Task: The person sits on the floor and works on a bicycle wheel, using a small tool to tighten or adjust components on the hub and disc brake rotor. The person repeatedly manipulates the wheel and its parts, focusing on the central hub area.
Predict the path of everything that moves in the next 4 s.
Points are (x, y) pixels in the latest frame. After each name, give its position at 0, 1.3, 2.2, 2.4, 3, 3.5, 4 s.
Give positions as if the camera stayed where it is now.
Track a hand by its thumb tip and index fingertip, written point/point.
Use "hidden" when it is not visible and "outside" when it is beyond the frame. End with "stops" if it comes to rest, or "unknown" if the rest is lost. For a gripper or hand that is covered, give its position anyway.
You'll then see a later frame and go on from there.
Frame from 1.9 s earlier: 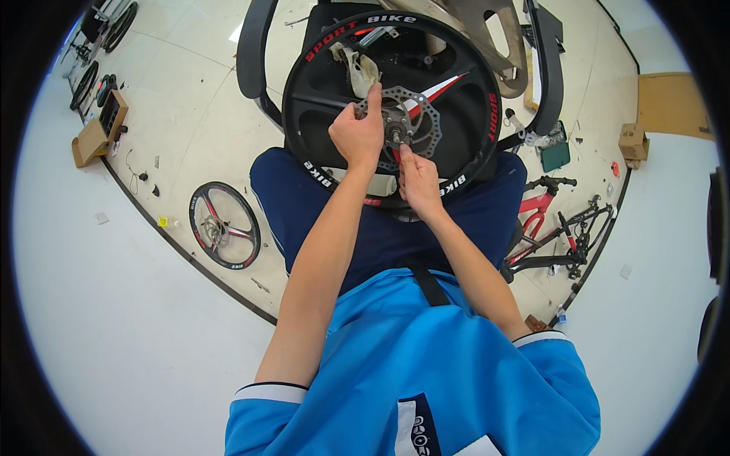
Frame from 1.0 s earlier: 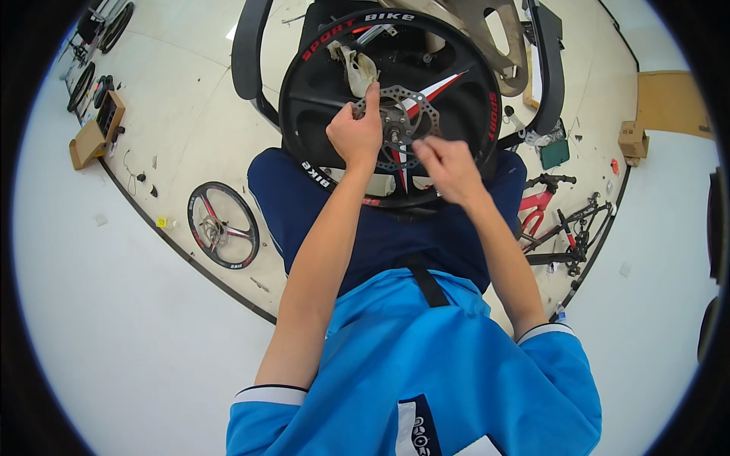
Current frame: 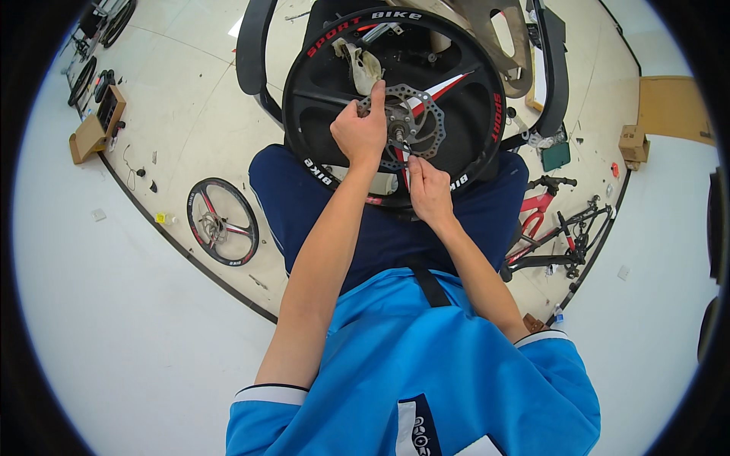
black L-shaped hex key: (408, 152) (409, 150) (400, 152) (398, 153) (392, 152) (400, 148) (464, 132)
right hand: (411, 158)/(411, 171) (415, 154)/(426, 168) (394, 160)/(398, 180) (394, 161)/(398, 183) (391, 159)/(395, 184) (398, 157)/(413, 167) (444, 135)/(432, 139)

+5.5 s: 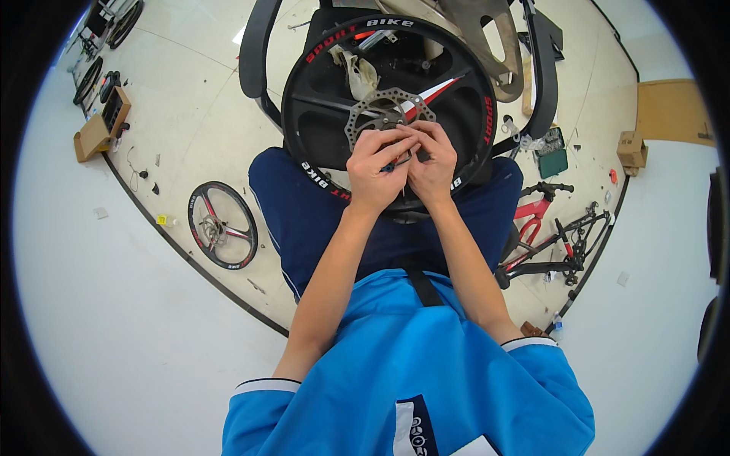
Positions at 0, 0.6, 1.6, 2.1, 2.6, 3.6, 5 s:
black L-shaped hex key: (401, 161) (399, 152) (413, 150) (397, 149) (398, 137) (377, 143) (383, 130)
left hand: (411, 147)/(409, 134) (408, 143)/(411, 129) (410, 140)/(403, 126) (409, 134)/(397, 129) (400, 133)/(397, 124) (378, 129)/(371, 124) (381, 134)/(385, 117)
right hand: (408, 140)/(405, 128) (406, 140)/(404, 122) (406, 136)/(406, 121) (405, 134)/(406, 119) (401, 133)/(400, 120) (390, 144)/(394, 123) (389, 139)/(390, 123)

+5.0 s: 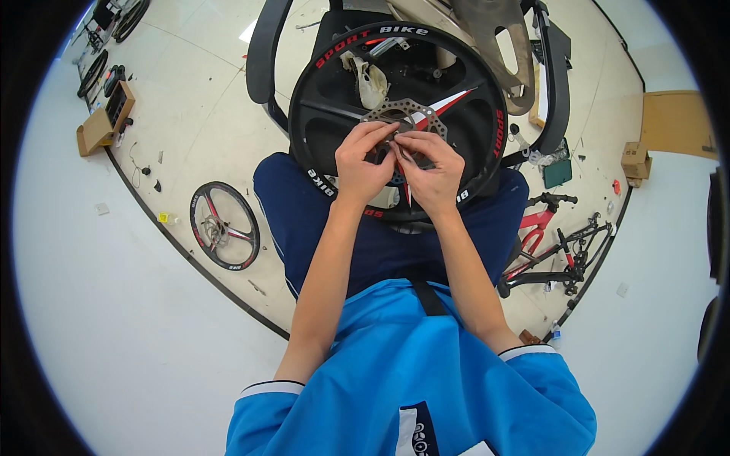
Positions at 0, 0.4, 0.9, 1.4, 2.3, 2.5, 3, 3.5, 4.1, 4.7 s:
black L-shaped hex key: (391, 141) (390, 140) (383, 153) (405, 130) (508, 185) (509, 185) (514, 200) (477, 178) (447, 173) (434, 170)
small dark rotor bolt: hidden hidden hidden hidden (392, 136) (397, 138) (455, 152) (462, 148) hidden hidden
left hand: (389, 145)/(394, 128) (388, 144)/(390, 131) (390, 144)/(389, 133) (394, 140)/(396, 129) (383, 137)/(386, 130) (393, 143)/(392, 138) (453, 155)/(447, 151) (436, 213)/(436, 198) (430, 181)/(432, 164) (421, 174)/(430, 161)
right hand: (397, 151)/(399, 135) (392, 148)/(400, 134) (391, 147)/(398, 130) (400, 138)/(407, 133) (487, 184)/(485, 184) (486, 186)/(483, 184) (509, 202)/(508, 200) (455, 174)/(459, 167) (428, 167)/(431, 151) (428, 166)/(422, 149)

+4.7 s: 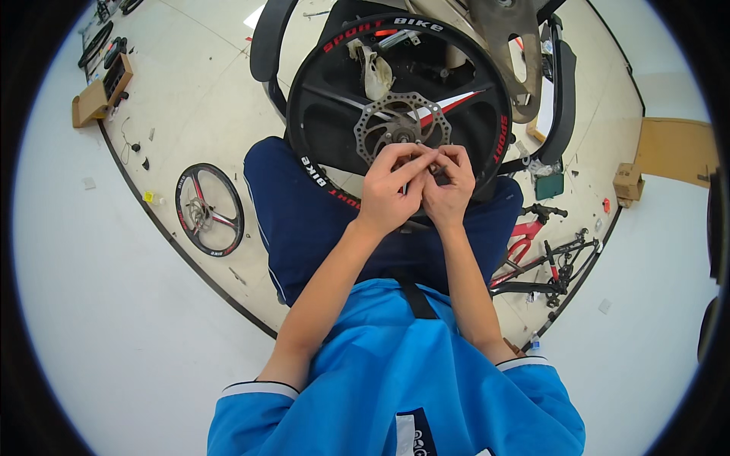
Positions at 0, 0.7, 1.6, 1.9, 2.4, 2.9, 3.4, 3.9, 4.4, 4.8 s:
black L-shaped hex key: (435, 169) (429, 180) (431, 174) (424, 171) (395, 183) (382, 190) (380, 191) (382, 192) (377, 193) (377, 196)
small dark rotor bolt: hidden hidden hidden hidden hidden (411, 139) (414, 143) (412, 141) (457, 150) (455, 152)
left hand: (421, 171)/(432, 158) (421, 169)/(428, 155) (422, 176)/(430, 165) (429, 164)/(427, 156) (412, 162)/(405, 153) (403, 173)/(394, 166) stops
right hand: (427, 164)/(424, 146) (428, 162)/(427, 147) (420, 163)/(425, 145) (423, 158)/(424, 140) (411, 157)/(416, 139) (412, 150)/(419, 141) (417, 151)/(422, 138) (417, 150)/(417, 140) (457, 158)/(460, 152) (452, 160)/(456, 154)

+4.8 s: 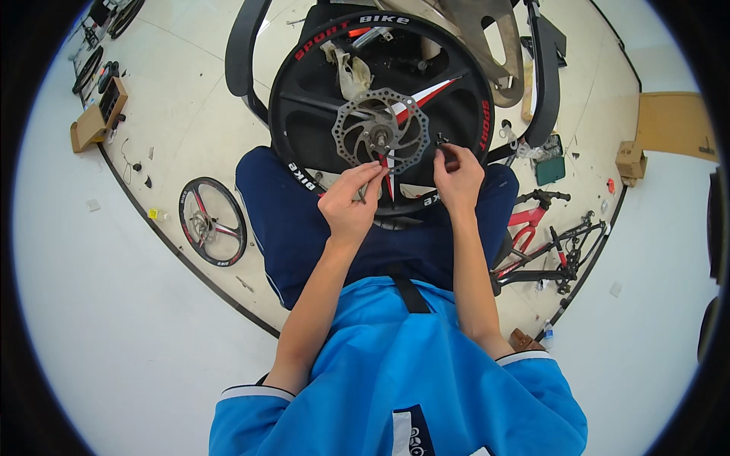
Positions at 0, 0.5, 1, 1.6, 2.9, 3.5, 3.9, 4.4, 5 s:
black L-shaped hex key: (362, 195) (370, 198) (393, 186) (391, 197) (395, 174) (390, 180) (332, 193) (341, 181) (358, 170)
left hand: (381, 171)/(376, 166) (384, 169)/(379, 165) (389, 172)/(391, 159) (394, 176)/(399, 166) (390, 170)/(392, 161) (393, 168)/(388, 158) (356, 168)/(351, 163) (365, 157)/(358, 152) (376, 161)/(364, 153)
right hand: (439, 152)/(443, 146) (416, 162)/(421, 151) (391, 166)/(386, 150) (395, 169)/(389, 149) (390, 162)/(391, 144) (391, 155)/(393, 144) (438, 147)/(441, 141) (440, 153)/(443, 148) (375, 158)/(372, 142)

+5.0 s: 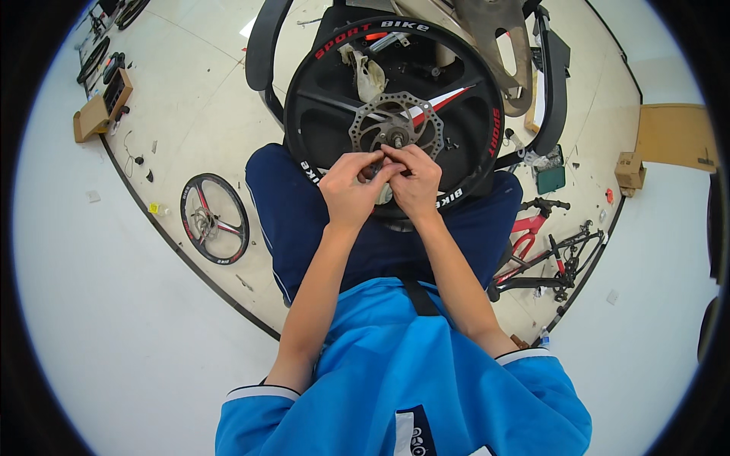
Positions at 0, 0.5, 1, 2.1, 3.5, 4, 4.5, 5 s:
black L-shaped hex key: (372, 171) (384, 167) (391, 172) (383, 169) (339, 149) (377, 162) (387, 161) (381, 154)
left hand: (390, 163)/(379, 154) (390, 163)/(384, 152) (386, 173)/(386, 161) (392, 165)/(382, 161) (368, 143)/(358, 148) (387, 151)/(377, 150) (381, 155)/(386, 139) (383, 153)/(381, 138)
right hand: (388, 160)/(386, 144) (390, 159)/(394, 143) (395, 164)/(395, 149) (389, 160)/(392, 148) (450, 155)/(456, 148) (391, 185)/(397, 157) (396, 166)/(388, 152) (390, 154)/(385, 141)

